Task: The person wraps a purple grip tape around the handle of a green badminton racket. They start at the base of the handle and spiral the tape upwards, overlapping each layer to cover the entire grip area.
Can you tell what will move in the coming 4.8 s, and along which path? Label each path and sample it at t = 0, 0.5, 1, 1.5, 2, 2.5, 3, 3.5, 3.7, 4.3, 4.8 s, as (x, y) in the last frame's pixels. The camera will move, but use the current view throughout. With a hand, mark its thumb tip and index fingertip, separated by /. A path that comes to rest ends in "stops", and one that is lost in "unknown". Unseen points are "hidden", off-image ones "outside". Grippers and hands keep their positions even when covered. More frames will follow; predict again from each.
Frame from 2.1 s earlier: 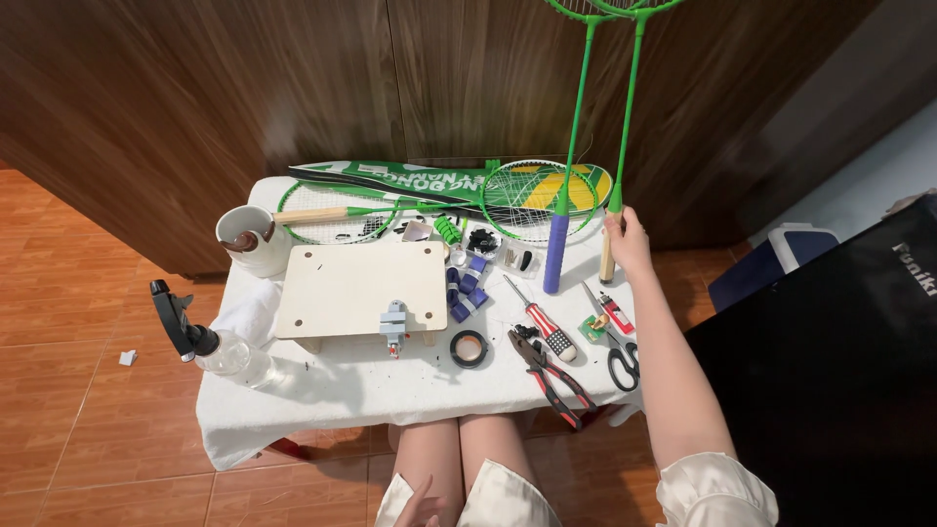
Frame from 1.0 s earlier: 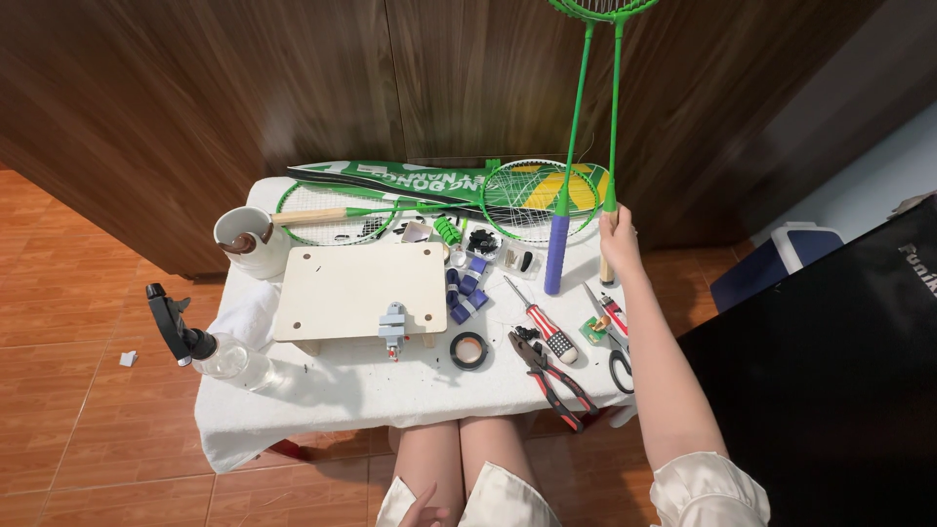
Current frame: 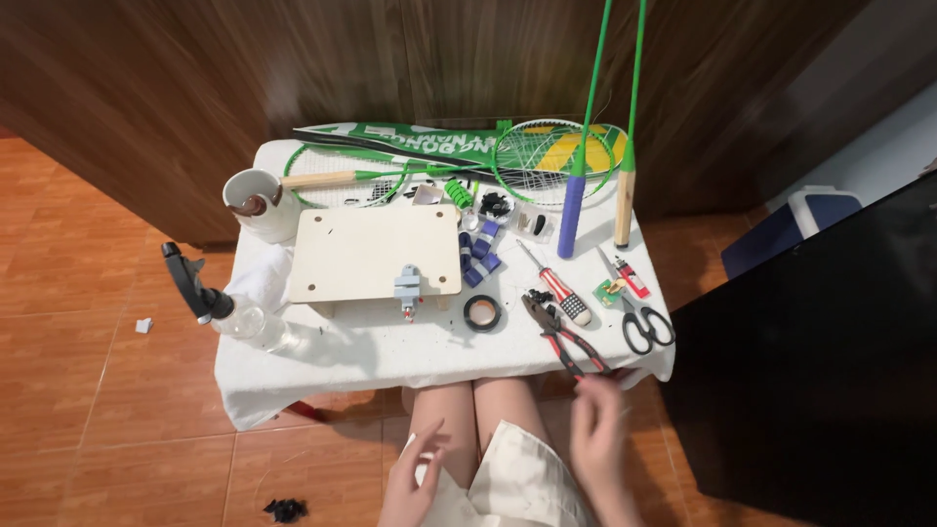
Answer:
green badminton racket with wooden handle: (635, 81) (635, 81) (635, 81) (635, 81) (630, 86) (648, 80) (706, 28) (420, 189) (388, 226) (339, 277) (381, 236)
purple grip tape: (482, 268) (482, 268) (482, 268) (482, 268) (482, 268) (482, 268) (482, 268) (482, 268) (482, 268) (491, 265) (489, 371)
white paper label band: (482, 268) (482, 268) (482, 268) (482, 268) (482, 268) (482, 268) (482, 268) (482, 268) (482, 268) (482, 315) (482, 370)
left hand: (439, 453)/(440, 420) (414, 367)/(410, 335) (371, 192)/(367, 173) (362, 174)/(357, 143) (383, 166)/(380, 126) (383, 180)/(377, 132) (438, 200)/(437, 161) (452, 377)/(452, 360) (414, 409)/(414, 399) (391, 452)/(388, 451) (445, 405)/(434, 400)
right hand: (582, 398)/(586, 383) (500, 443)/(497, 420) (492, 433)/(490, 417) (652, 254)/(665, 245) (606, 224)/(627, 206) (619, 217)/(636, 206) (629, 207)/(658, 196) (457, 399)/(457, 373) (477, 352)/(471, 342) (487, 268)/(506, 254) (500, 372)/(510, 343)

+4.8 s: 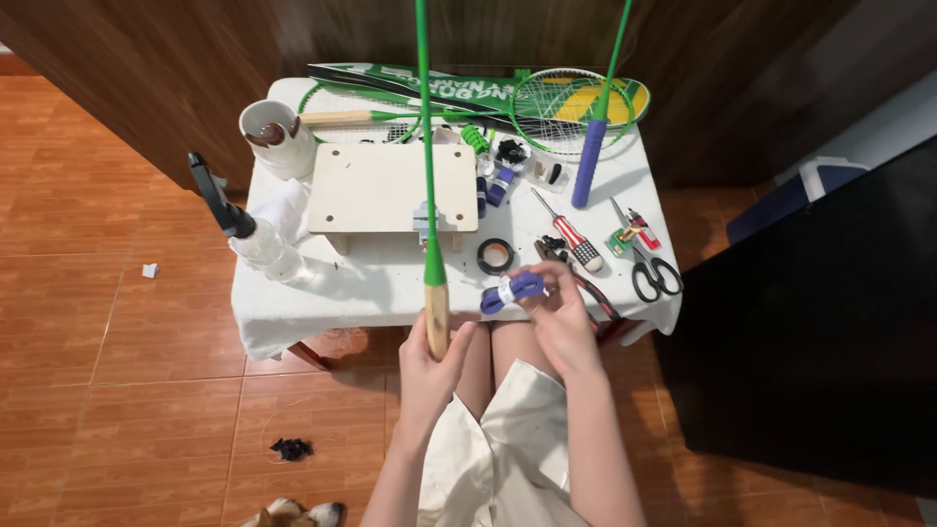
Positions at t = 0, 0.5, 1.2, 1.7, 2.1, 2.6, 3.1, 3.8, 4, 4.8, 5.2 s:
green badminton racket with wooden handle: (427, 132) (416, 138) (415, 147) (379, 135) (390, 126) (422, 121) (415, 124) (338, 137) (310, 130) (402, 129) (428, 129)
purple grip tape: (512, 291) (511, 322) (510, 321) (515, 308) (518, 311) (510, 305) (506, 305) (474, 291) (454, 289) (504, 319) (513, 327)
white paper label band: (505, 291) (514, 321) (519, 327) (515, 308) (521, 314) (517, 305) (515, 307) (529, 320) (546, 257) hidden hidden
left hand: (469, 324)/(458, 320) (500, 336)/(480, 327) (508, 323)/(490, 327) (499, 303)/(477, 314) (503, 306)/(480, 308) (499, 306)/(483, 303) (492, 305)/(477, 304) (460, 294)/(442, 295) (438, 293)/(418, 300) (489, 318)/(465, 321) (490, 322)/(474, 324)
right hand: (521, 298)/(531, 270) (533, 347)/(541, 325) (526, 321)/(525, 320) (520, 357)/(521, 353) (586, 306)/(559, 262) (536, 285)/(519, 260) (527, 280)/(506, 262) (525, 334)/(533, 265) (541, 273)/(554, 225) (522, 350)/(518, 301) (532, 352)/(536, 302)

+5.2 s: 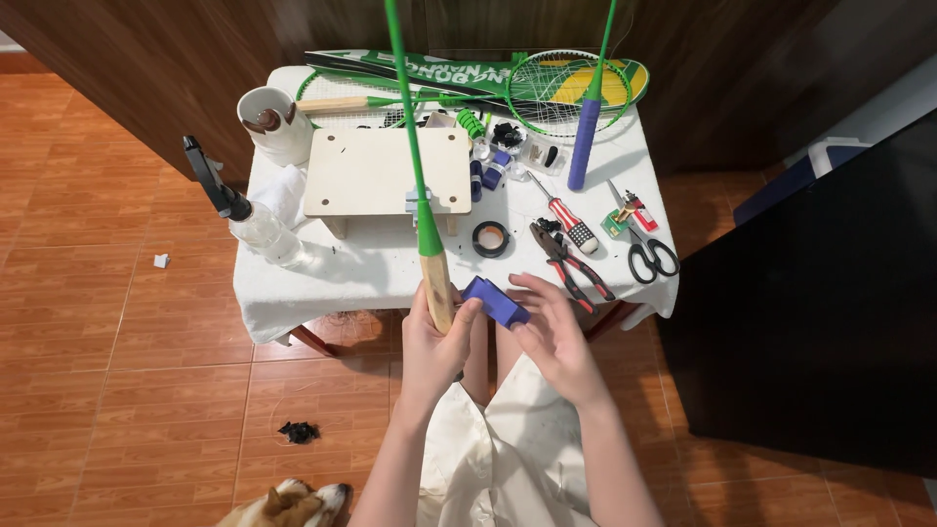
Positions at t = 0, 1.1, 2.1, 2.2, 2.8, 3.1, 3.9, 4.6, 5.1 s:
green badminton racket with wooden handle: (406, 100) (457, 83) (467, 36) (484, 36) (501, 62) (515, 68) (509, 86) (510, 94) (512, 94)
purple grip tape: (496, 303) (609, 205) (472, 255) (484, 251) (523, 261) (517, 257) (505, 271) stops
left hand: (475, 298)/(460, 300) (476, 296)/(467, 297) (491, 263)/(485, 238) (489, 268)/(493, 265) (464, 265)/(501, 262) (473, 270)/(502, 263) (474, 272)/(492, 267) stops
right hand: (516, 328)/(521, 279) (663, 164)/(685, 156) (469, 264)/(454, 209) (491, 257)/(463, 209) (529, 272)/(530, 268) (529, 265)/(529, 263) (513, 272)/(514, 276) (515, 273)/(520, 278) (516, 270)/(522, 270)

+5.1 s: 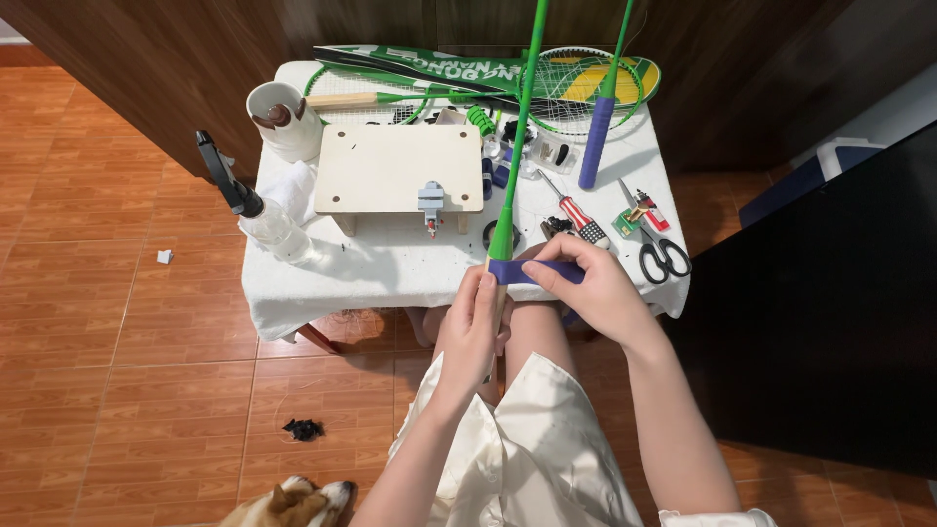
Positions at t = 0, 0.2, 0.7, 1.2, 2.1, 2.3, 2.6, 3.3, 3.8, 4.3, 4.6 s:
green badminton racket with wooden handle: (527, 91) (539, 91) (598, 118) (612, 124) (541, 79) (533, 77) (539, 76) (501, 91) (523, 106) (554, 80) (564, 81)
purple grip tape: (520, 272) (517, 274) (518, 295) (518, 302) (518, 263) (513, 260) (511, 260) (498, 274) (501, 289) (503, 267) (504, 266)
left hand: (486, 277)/(510, 273) (487, 279)/(514, 281) (498, 288)/(541, 299) (487, 290)/(536, 310) (508, 288)/(501, 251) (504, 286)/(498, 250) (504, 287)/(497, 255) (488, 300)/(505, 283) (490, 316)/(512, 304) (504, 293)/(468, 242) (518, 285)/(484, 242)
right hand: (530, 271)/(536, 271) (531, 268)/(534, 268) (517, 286)/(498, 257) (522, 301)/(507, 285) (511, 272)/(523, 264) (518, 262)/(530, 267) (522, 251)/(534, 265) (511, 273)/(519, 267) (512, 287)/(517, 281) (509, 265)/(522, 271) (507, 264)/(522, 273)

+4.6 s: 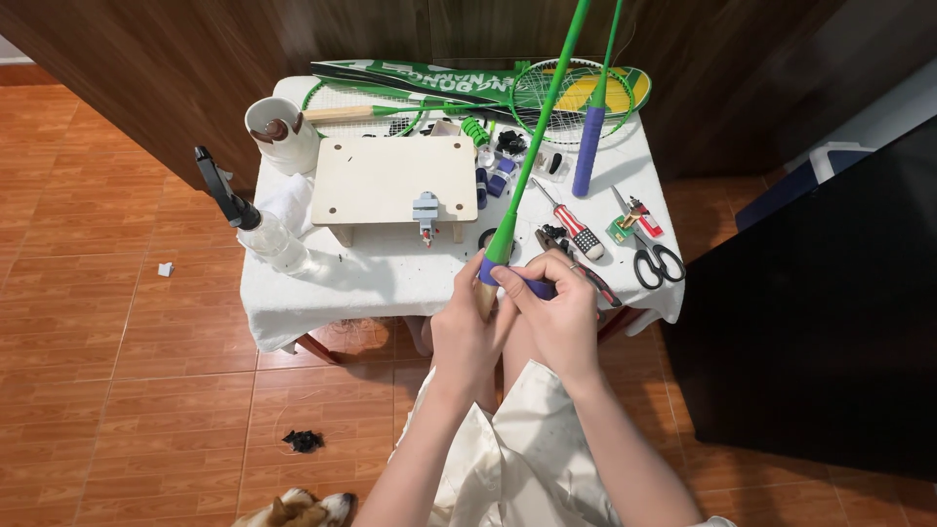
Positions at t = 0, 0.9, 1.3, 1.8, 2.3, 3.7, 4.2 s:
green badminton racket with wooden handle: (553, 95) (522, 114) (539, 118) (535, 113) (585, 103) (582, 107) (564, 99)
purple grip tape: (498, 275) (502, 286) (503, 295) (510, 298) (523, 287) (515, 299) (515, 281)
left hand: (512, 294)/(478, 252) (504, 300)/(489, 277) (508, 313)/(504, 298) (492, 297)/(521, 307) (492, 286)/(516, 311) (480, 277)/(508, 348) (501, 294)/(513, 305)
right hand: (500, 274)/(515, 283) (517, 286)/(525, 289) (518, 290)/(528, 289) (528, 299)/(492, 276) (503, 295)/(506, 272) (518, 305)/(503, 281) (508, 292)/(506, 276)

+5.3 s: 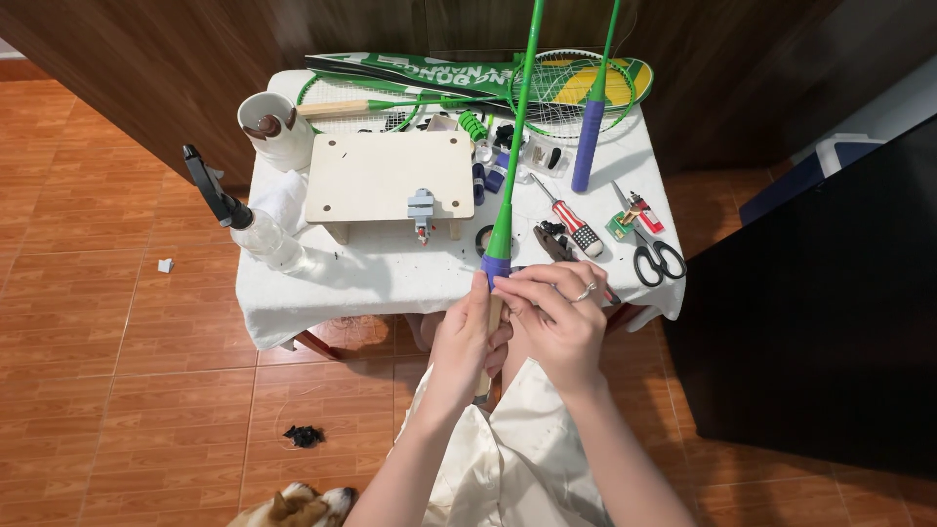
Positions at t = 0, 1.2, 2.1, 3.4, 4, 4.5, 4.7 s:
green badminton racket with wooden handle: (526, 88) (511, 87) (484, 103) (546, 80) (535, 74) (521, 70) (526, 71)
purple grip tape: (496, 271) (494, 280) (497, 311) (493, 303) (496, 275) stops
left hand: (475, 277)/(502, 315) (474, 285)/(505, 319) (453, 314)/(482, 352) (462, 291)/(503, 335) (480, 285)/(504, 309) (475, 276)/(491, 320) (475, 278)/(492, 323)
right hand: (499, 291)/(505, 279) (503, 288)/(510, 289) (533, 247)/(520, 246) (510, 317)/(464, 298) (493, 283)/(485, 252) (518, 272)/(535, 291) (515, 270)/(526, 284)

